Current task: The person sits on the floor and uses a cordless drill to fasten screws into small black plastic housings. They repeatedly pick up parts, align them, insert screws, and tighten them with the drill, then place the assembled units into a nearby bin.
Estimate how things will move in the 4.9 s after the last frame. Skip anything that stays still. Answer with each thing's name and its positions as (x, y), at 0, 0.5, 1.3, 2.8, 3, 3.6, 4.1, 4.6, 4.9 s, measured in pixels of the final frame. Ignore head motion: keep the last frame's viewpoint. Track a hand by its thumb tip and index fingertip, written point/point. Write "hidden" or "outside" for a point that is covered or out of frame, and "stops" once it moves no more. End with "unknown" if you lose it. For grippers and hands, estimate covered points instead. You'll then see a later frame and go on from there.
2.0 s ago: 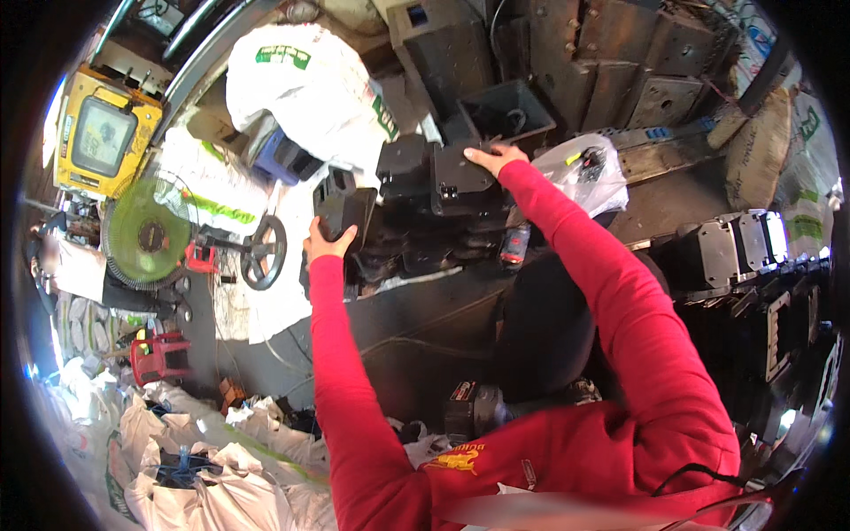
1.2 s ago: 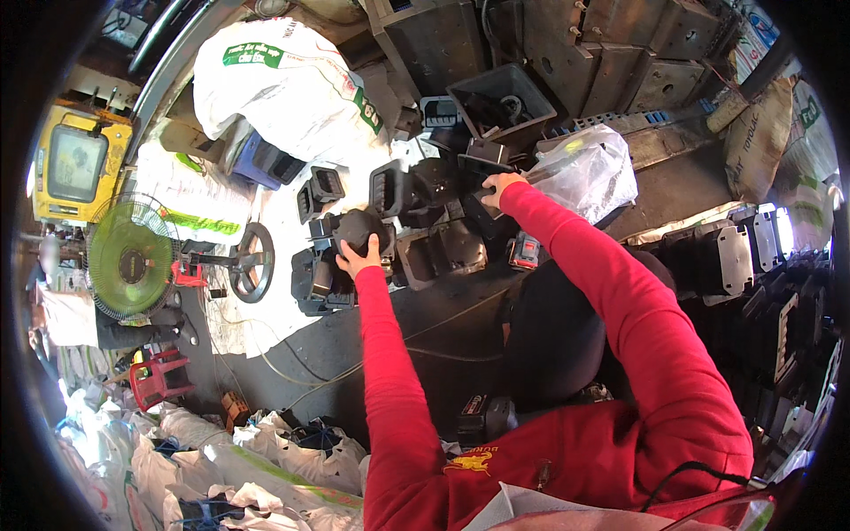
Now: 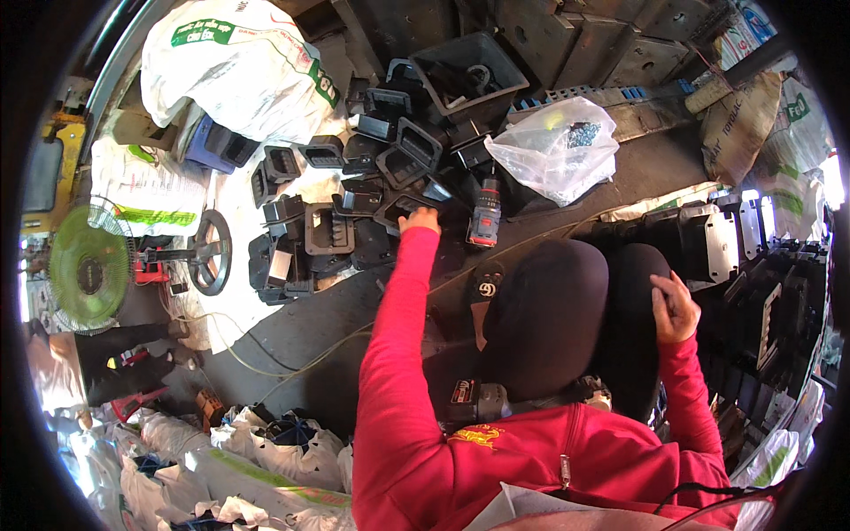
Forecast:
small black plastic housing: hidden hidden hidden (454, 264) (408, 234) (351, 165) hidden hidden hidden
small black plastic housing: hidden hidden (393, 281) (393, 281) (396, 281) (402, 283) (314, 180) stops
small black plastic housing: hidden hidden hidden hidden (426, 333) (426, 333) (426, 333) (424, 311) (306, 214)
left hand: (437, 229)/(429, 216) (441, 252)/(426, 224) (461, 198)/(450, 201) (457, 283)/(438, 248) (403, 224)/(392, 220) (393, 289)/(388, 272) (328, 209)/(326, 219) (441, 321)/(401, 307) (309, 218)/(268, 244)
right hand: (656, 290)/(656, 275) (662, 291)/(659, 280) (673, 302)/(671, 292) stops

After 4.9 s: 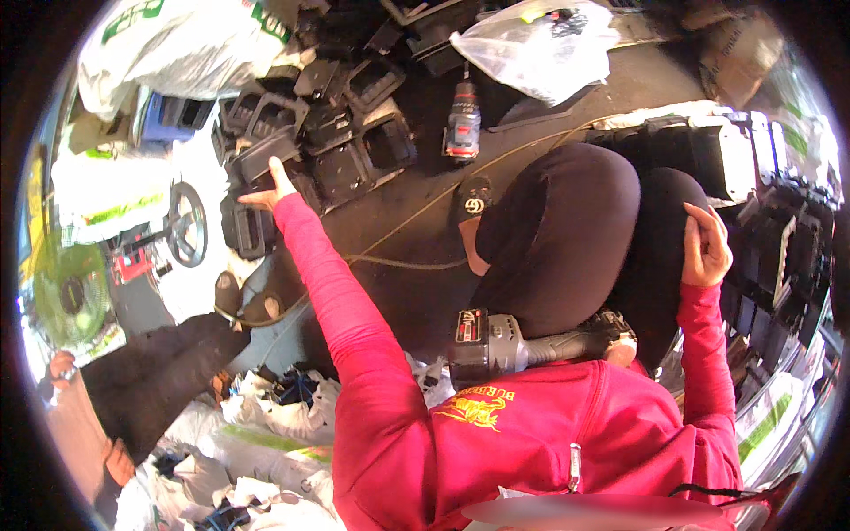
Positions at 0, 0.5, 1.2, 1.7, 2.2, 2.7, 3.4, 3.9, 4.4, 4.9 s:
red and grey cordless drill: (462, 122) (450, 121) (363, 332) (381, 303) (364, 300) hidden hidden hidden (407, 348) (407, 348)
grey impact wrench: (525, 346) (525, 346) (525, 346) (525, 346) (525, 346) (525, 346) (471, 304) (456, 297) (287, 328) (338, 351)
small black plastic housing: (266, 157) (274, 130) stops
left hand: (269, 160)/(230, 199) (459, 136)/(426, 104) (379, 324)/(353, 329) (403, 304)/(370, 304) (386, 298)/(346, 304) (372, 240)/(346, 218) (592, 330)/(600, 298) (534, 331)/(543, 300) (279, 350)/(253, 352) (350, 319)/(316, 320)
right hand: (692, 220)/(689, 206) (690, 231)/(690, 220) (669, 196)/(667, 184) (672, 200)/(670, 190) (673, 205)/(671, 197) (656, 207)/(656, 192) (674, 220)/(674, 211) (684, 202)/(682, 193) (665, 175)/(661, 161) (654, 201)/(652, 193)

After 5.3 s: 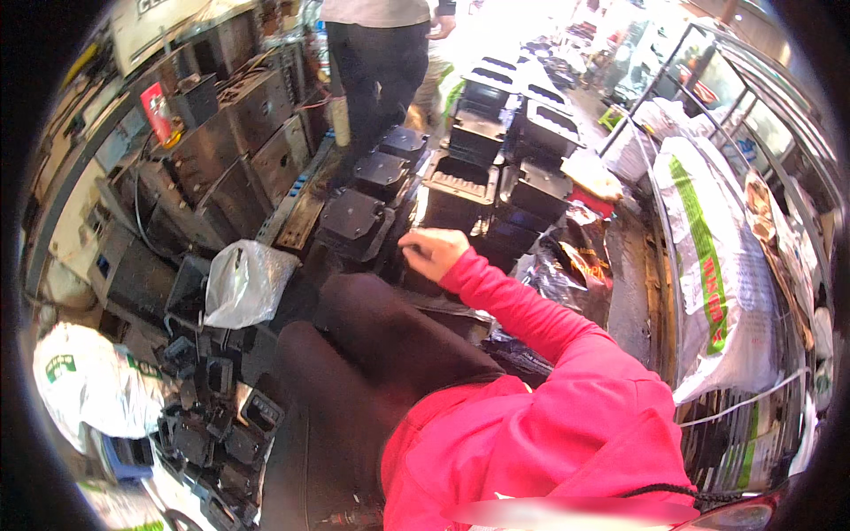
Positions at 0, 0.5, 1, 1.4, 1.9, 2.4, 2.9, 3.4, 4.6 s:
large black plastic housing: (461, 183) (452, 182) (449, 179) (395, 258) (360, 322) (366, 318) (405, 349) (401, 359) (408, 367)
left hand: (308, 476)/(285, 486) (287, 497)/(268, 508) (255, 522)/outside (324, 399)/(316, 392) (397, 367)/(386, 352) (406, 349)/(391, 335) (344, 368)/(338, 359) (386, 333)/(387, 329) (388, 341)/(385, 337)
right hand: (408, 255)/(406, 246) (444, 202)/(460, 186) (453, 171)/(465, 167) (425, 241)/(410, 244) (395, 326)/(384, 315) (402, 308)/(383, 315) (429, 325)/(416, 327) (408, 345)/(395, 324) (411, 358)/(398, 327)

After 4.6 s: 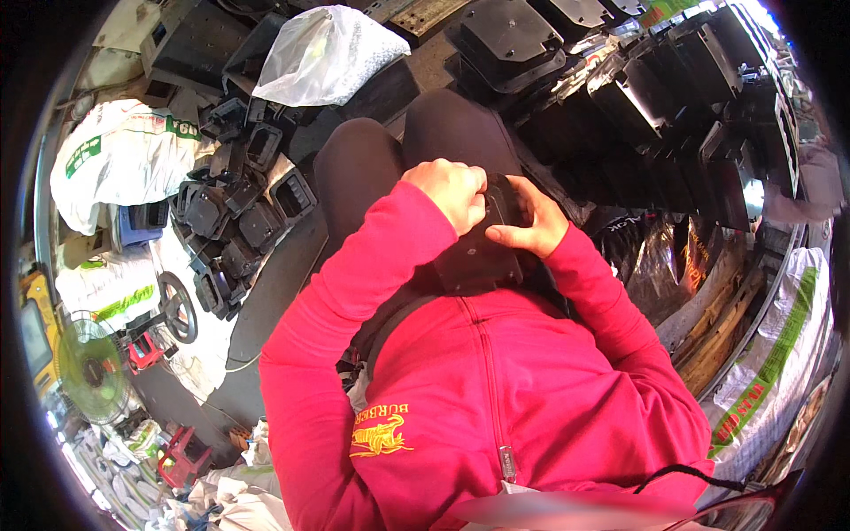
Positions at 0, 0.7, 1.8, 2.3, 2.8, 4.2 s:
large black plastic housing: (478, 243) (474, 235) (474, 233) (474, 233) (475, 234) (502, 205)
left hand: (475, 200)/(473, 191) (474, 198)/(469, 187) (476, 196)/(479, 188) (481, 193)/(481, 186) (482, 196)/(476, 187) (371, 313)/(353, 321)
right hand: (488, 237)/(494, 183) (490, 229)/(491, 179) (492, 229)/(492, 177) (492, 227)/(492, 177) (494, 230)/(495, 176) (520, 189)/(505, 134)

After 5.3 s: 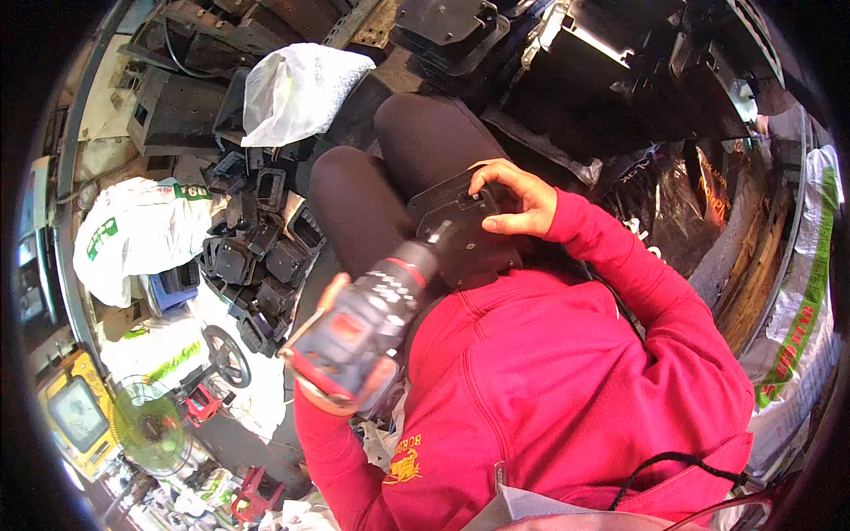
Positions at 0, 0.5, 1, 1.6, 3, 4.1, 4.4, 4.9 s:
red and grey cordless drill: (364, 323) (399, 287) (398, 276) (419, 280) (419, 293) (407, 294) stops
large black plastic housing: (465, 232) (479, 218) (478, 216) (477, 219) (484, 220) (453, 184) (442, 188) (438, 198)
left hand: (386, 353)/(333, 284) (404, 326)/(387, 244) (408, 318)/(398, 228) (412, 318)/(399, 232) (404, 318)/(404, 268) (301, 109)/(297, 108) (371, 154)/(369, 148) (413, 165)/(414, 158)
right hand: (487, 229)/(474, 193) (490, 222)/(479, 187) (487, 225)/(475, 189) (484, 234)/(467, 187) (507, 241)/(500, 188) (483, 179)/(470, 158) (463, 191)/(460, 158) (454, 207)/(456, 166)

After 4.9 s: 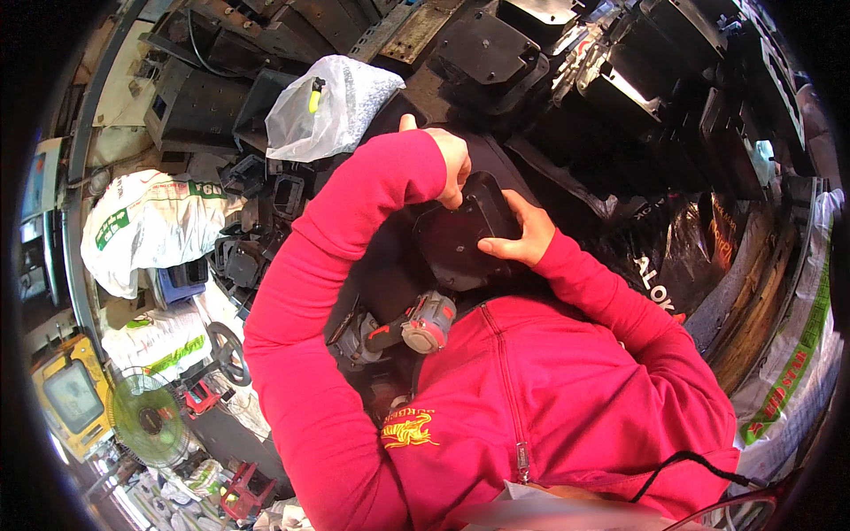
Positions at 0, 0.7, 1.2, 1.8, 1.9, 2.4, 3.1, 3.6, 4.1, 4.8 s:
red and grey cordless drill: (428, 323) (428, 323) (432, 319) (372, 305) (384, 304) (402, 299) (417, 296) (429, 288) (425, 306) (422, 324)
large black plastic housing: (465, 235) (470, 241) (497, 246) (493, 248) (495, 248) (494, 248) (493, 250) (495, 251) (492, 259) (490, 259)
left hand: (445, 202)/(446, 194) (454, 210)/(454, 201) (414, 340)/(418, 289) (401, 340)/(367, 277) (413, 340)/(382, 276) (426, 339)/(399, 268) (420, 331)/(428, 254) (412, 336)/(442, 256) (429, 285)/(434, 266) (417, 306)/(419, 284)
right hand: (481, 247)/(484, 203) (489, 247)/(487, 211) (511, 253)/(513, 209) (504, 259)/(508, 213) (507, 260)/(510, 215) (505, 263)/(510, 216) (501, 266)/(510, 219) (505, 270)/(508, 226) (503, 278)/(508, 235) (502, 281)/(508, 232)

